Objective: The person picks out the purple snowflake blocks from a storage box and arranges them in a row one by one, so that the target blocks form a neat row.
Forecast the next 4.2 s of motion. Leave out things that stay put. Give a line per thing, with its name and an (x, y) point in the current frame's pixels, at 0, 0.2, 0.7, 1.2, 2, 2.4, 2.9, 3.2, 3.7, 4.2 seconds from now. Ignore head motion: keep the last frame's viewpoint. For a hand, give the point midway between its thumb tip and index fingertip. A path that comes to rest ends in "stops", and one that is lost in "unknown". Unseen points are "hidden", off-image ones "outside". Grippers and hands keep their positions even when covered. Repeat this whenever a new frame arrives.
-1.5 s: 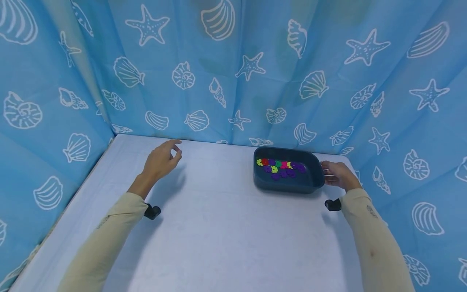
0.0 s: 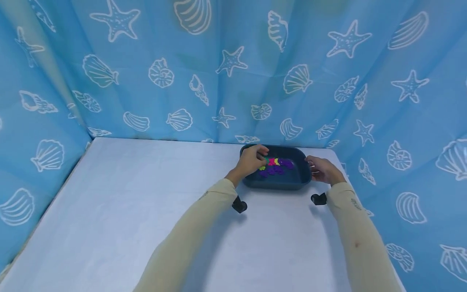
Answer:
purple snowflake block: hidden hidden hidden hidden hidden hidden (246, 148) (226, 149) (218, 160) (216, 163)
left hand: (269, 156) (272, 161) (270, 169) (271, 170) (274, 170) (275, 162) (252, 146) (234, 148) (225, 158) (223, 160)

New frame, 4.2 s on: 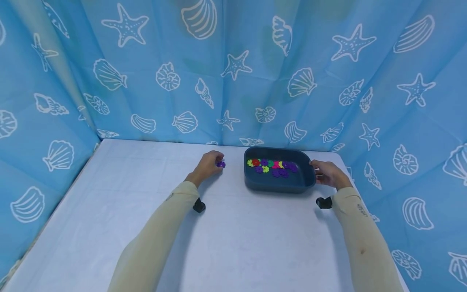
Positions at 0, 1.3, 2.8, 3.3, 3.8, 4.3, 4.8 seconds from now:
purple snowflake block: (276, 173) (276, 173) hidden (280, 169) (258, 150) (219, 155) (212, 163)
left hand: (227, 162) (275, 153) (282, 170) (283, 167) (263, 148) (225, 153) (218, 161)

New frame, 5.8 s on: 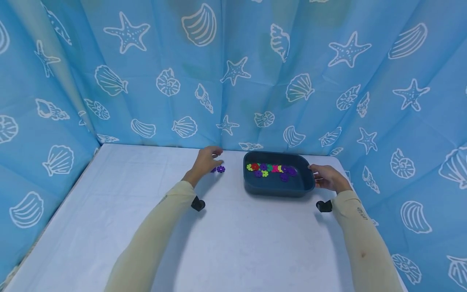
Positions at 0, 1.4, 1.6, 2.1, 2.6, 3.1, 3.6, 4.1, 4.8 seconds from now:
purple snowflake block: (258, 174) hidden hidden hidden (270, 171) (263, 157) (228, 154) (203, 165) (202, 168)
left hand: (227, 156) (268, 170) (268, 171) (271, 172) (276, 170) (270, 156) (236, 154) (212, 164) (211, 166)

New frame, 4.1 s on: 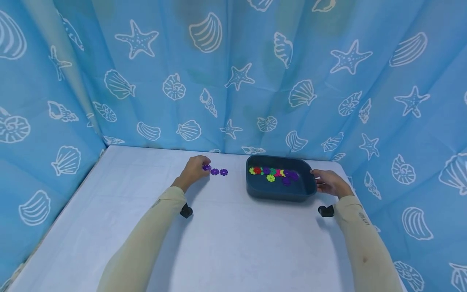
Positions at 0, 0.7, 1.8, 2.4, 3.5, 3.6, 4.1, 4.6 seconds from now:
left hand: (215, 166) (214, 169) (243, 153) (274, 164) (273, 173) (273, 173) (273, 175) (276, 168)

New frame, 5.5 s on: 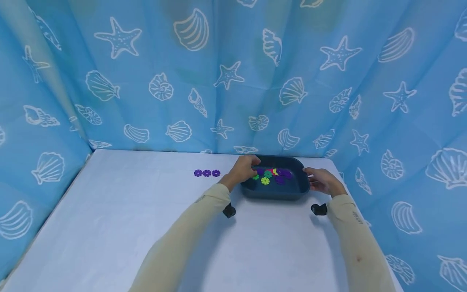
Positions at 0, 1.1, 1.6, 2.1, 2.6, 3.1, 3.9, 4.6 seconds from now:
purple snowflake block: (260, 172) hidden hidden (268, 168) (243, 155) (206, 158) (197, 165) (189, 172)
left hand: (261, 166) (267, 171) (268, 173) (272, 166) (250, 155) (215, 158) unknown

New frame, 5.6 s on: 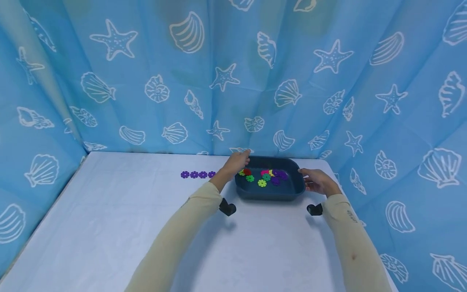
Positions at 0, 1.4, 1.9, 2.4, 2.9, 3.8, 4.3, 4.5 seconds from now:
lime green snowflake block: (242, 173) (254, 174) hidden hidden hidden hidden hidden hidden
red snowflake block: (247, 172) (258, 174) (259, 174) (259, 174) (262, 175) (273, 179) stops
green snowflake block: (266, 177) (266, 177) (266, 177) (266, 177) (270, 178) (280, 181) stops
left hand: (252, 151) (252, 156) (257, 170) (260, 173) (258, 168) (268, 168) (268, 168) (272, 166)

